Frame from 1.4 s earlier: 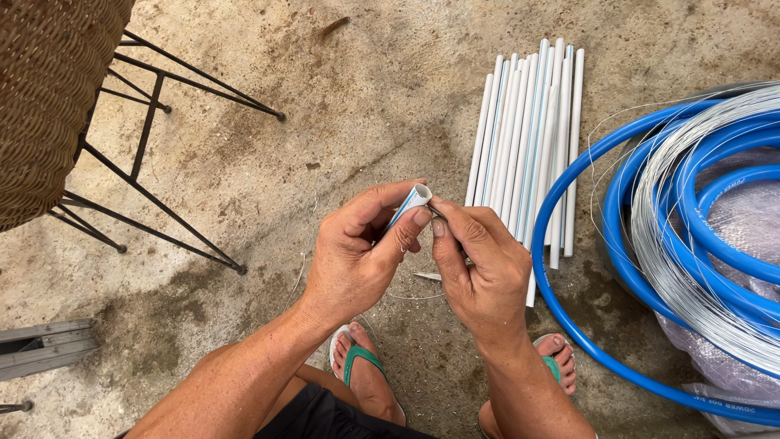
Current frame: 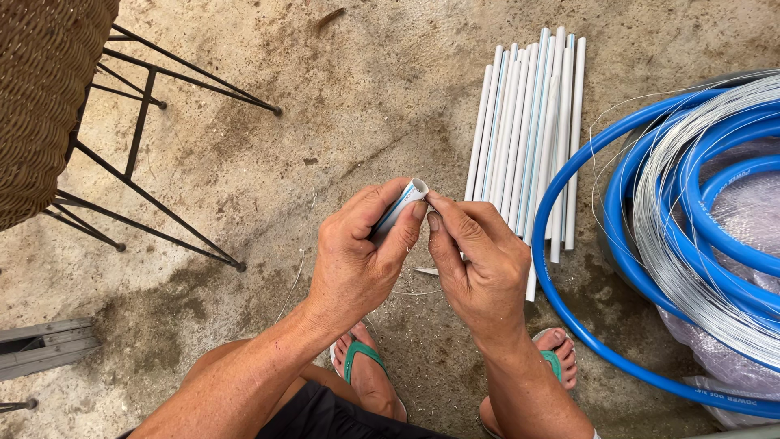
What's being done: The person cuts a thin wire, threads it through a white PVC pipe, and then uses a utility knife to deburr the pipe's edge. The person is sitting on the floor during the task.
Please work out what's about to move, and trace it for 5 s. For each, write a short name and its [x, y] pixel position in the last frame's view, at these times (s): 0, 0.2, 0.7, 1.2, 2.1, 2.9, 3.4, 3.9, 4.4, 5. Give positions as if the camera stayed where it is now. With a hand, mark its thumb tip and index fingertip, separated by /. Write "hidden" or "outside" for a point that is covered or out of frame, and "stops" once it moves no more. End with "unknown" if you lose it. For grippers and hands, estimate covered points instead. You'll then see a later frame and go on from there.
white PVC pipe with blue stripe: [400, 207] [399, 206] [398, 207] [400, 206] [409, 195] [308, 284] [308, 284] [309, 282] [304, 280] [300, 279]
black and red utility knife: [461, 252] [461, 253] [459, 252] [460, 253] [428, 204] [451, 236] [426, 206] [461, 235] [457, 228] [449, 230]
left hand: [421, 211]/[420, 184] [420, 212]/[419, 185] [420, 212]/[417, 184] [420, 211]/[419, 181] [414, 210]/[414, 178] [415, 211]/[416, 179] [413, 214]/[413, 183] [416, 217]/[415, 182] [409, 214]/[407, 176] [401, 210]/[404, 176]

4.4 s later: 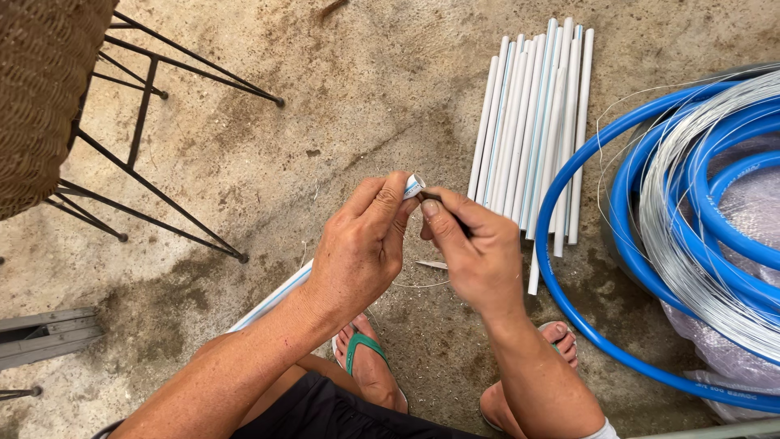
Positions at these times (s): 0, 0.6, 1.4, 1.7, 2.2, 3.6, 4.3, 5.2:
white PVC pipe with blue stripe: [303, 273] [300, 272] [296, 275] [296, 270] [295, 272] [416, 192] [419, 193] [413, 206]
black and red utility knife: [458, 222] [450, 224] [450, 226] [459, 240] [461, 222] [477, 230] [467, 240] [471, 244]
left hand: [409, 208]/[408, 170] [401, 204]/[405, 169] [401, 204]/[402, 171] [401, 205]/[404, 168] [407, 205]/[409, 170] [418, 208]/[426, 178] [419, 208]/[431, 176] [424, 223]/[432, 189]
right hand: [429, 211]/[423, 190] [423, 206]/[422, 180] [420, 204]/[417, 180] [427, 203]/[413, 188] [425, 207]/[417, 186] [438, 214]/[443, 196] [470, 216]/[463, 200] [441, 223]/[439, 213]

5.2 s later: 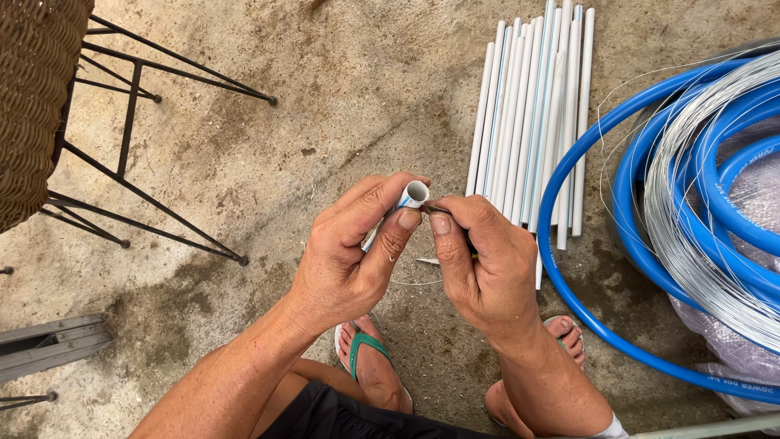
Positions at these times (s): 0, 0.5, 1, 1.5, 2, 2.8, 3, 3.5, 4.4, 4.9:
white PVC pipe with blue stripe: [405, 202] [411, 203] [406, 211] [329, 196] [320, 202] [324, 199] [321, 203] [311, 218] [333, 190] [383, 172]
black and red utility knife: [468, 240] [474, 243] [456, 267] [463, 243] [461, 251] [461, 283] [466, 250] [431, 227] [466, 275] [456, 281]
left hand: [417, 220]/[424, 184] [419, 223]/[429, 185] [406, 225]/[420, 189] [405, 237]/[411, 203] [405, 234]/[408, 202] [398, 241]/[416, 206] [402, 238]/[411, 206] [407, 238]/[414, 199] [397, 234]/[416, 204] [397, 225]/[418, 188]
right hand: [435, 218]/[433, 208] [440, 220]/[435, 206] [443, 221]/[422, 232] [439, 236]/[422, 239] [427, 232]/[427, 224] [440, 233]/[422, 239] [430, 235]/[423, 230] [420, 229]/[429, 216] [443, 221]/[427, 244] [456, 220]/[440, 254]

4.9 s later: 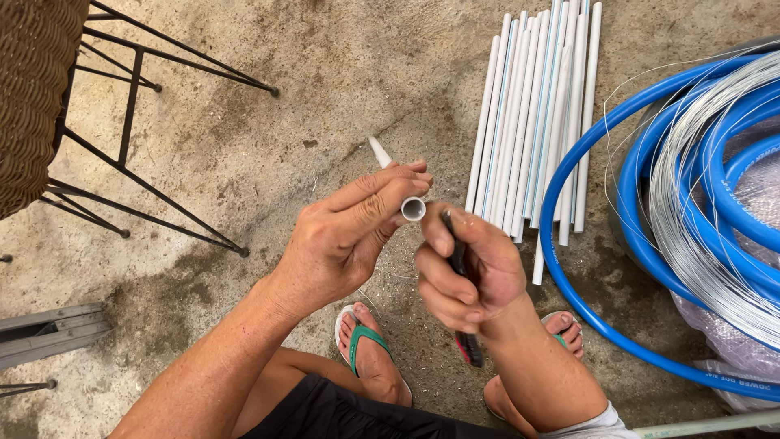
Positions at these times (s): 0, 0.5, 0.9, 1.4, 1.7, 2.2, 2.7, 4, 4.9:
white PVC pipe with blue stripe: [388, 163] [418, 195] [429, 198] [417, 185] [411, 188] [416, 190] [404, 186] [417, 183] [412, 202]
black and red utility knife: [461, 274] [484, 237] [508, 228] [456, 222] [424, 224] [400, 211] [483, 203] [421, 213] [451, 225]
left hand: [401, 218]/[423, 180] [418, 213]/[434, 178] [427, 217]/[447, 175] [414, 202]/[431, 157] [410, 201]/[424, 154] [405, 209]/[415, 181] [402, 199]/[412, 173] [407, 200]/[419, 169] [413, 216]/[424, 195]
right hand: [461, 212]/[444, 246] [441, 217]/[453, 190] [456, 203]/[451, 190] [482, 208]/[472, 158] [426, 236]/[458, 198] [411, 222]/[439, 212] [484, 183]/[501, 184] [416, 211]/[439, 207] [433, 208]/[445, 188]

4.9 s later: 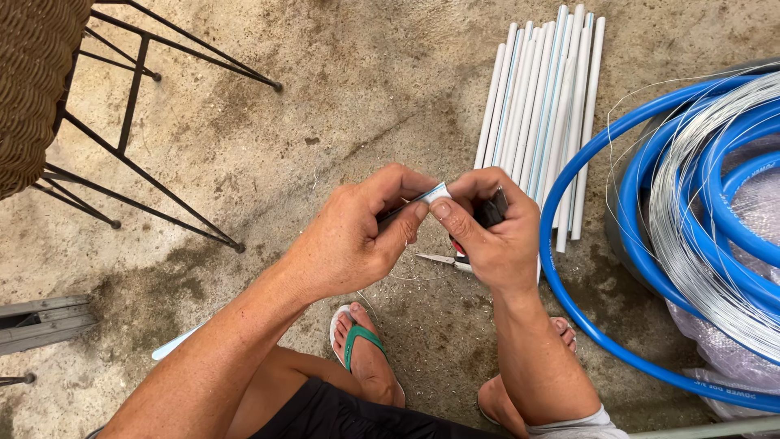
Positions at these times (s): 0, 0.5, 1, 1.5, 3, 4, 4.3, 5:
white PVC pipe with blue stripe: [420, 199] [394, 207] [366, 168] [357, 173] [382, 222] [356, 183] [373, 191] [382, 191]
black and red utility knife: [485, 215] [479, 213] [448, 279] [422, 312] stops
short piece of thin wire: [420, 279] [420, 279] hidden hidden [448, 191] [436, 206] [416, 204] [414, 195]
left hand: [422, 213]/[433, 193] [419, 210]/[430, 186] [393, 167]/[396, 132] [386, 172]/[388, 134] [410, 234]/[404, 238] [400, 178]/[381, 164] [383, 212]/[381, 156] [388, 211]/[400, 183]
right hand: [439, 207]/[451, 188] [444, 199]/[452, 188] [391, 284]/[389, 278] [393, 273]/[395, 267] [488, 138]/[493, 132] [438, 200]/[447, 192] [427, 218]/[427, 200] [420, 216]/[420, 197]

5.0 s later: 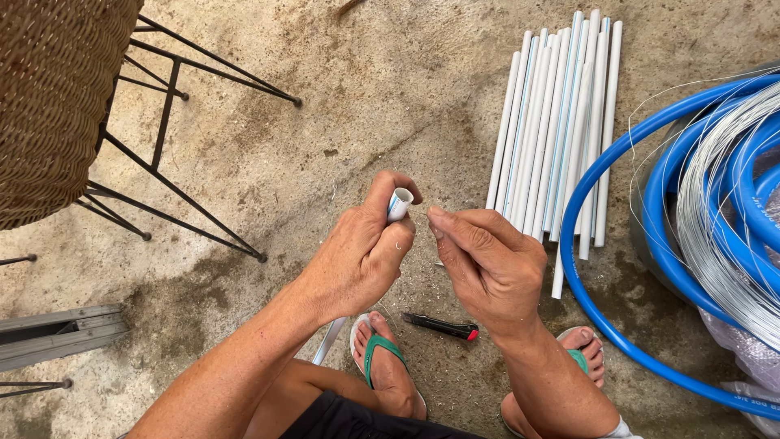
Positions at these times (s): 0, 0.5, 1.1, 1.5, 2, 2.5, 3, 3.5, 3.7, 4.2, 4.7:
white PVC pipe with blue stripe: [396, 209] [408, 215] [412, 231] [411, 233] [417, 237] [416, 238] [421, 230] [420, 235] [418, 242] [401, 264] [388, 267]
short piece of thin wire: [428, 211] [426, 213] [460, 228] [466, 224] [487, 217] [486, 219] [498, 219] [499, 224] [496, 230] [481, 276] [482, 283]
left hand: [402, 229]/[414, 200] [411, 233]/[421, 198] [415, 251]/[439, 214] [413, 261]/[441, 208] [417, 249]/[438, 234] [414, 249]/[435, 237] [418, 239]/[440, 229] [415, 245]/[440, 233] [407, 250]/[435, 244] [386, 269]/[408, 268] [369, 262]/[391, 275]
right hand: [434, 233]/[434, 215] [432, 225]/[434, 209] [436, 239]/[441, 227] [438, 236]/[439, 225] [439, 239]/[442, 228] [437, 238]/[441, 229] [442, 235]/[445, 224] [443, 236]/[449, 226] [442, 245]/[450, 233] [434, 275]/[435, 262] [421, 290]/[423, 270]

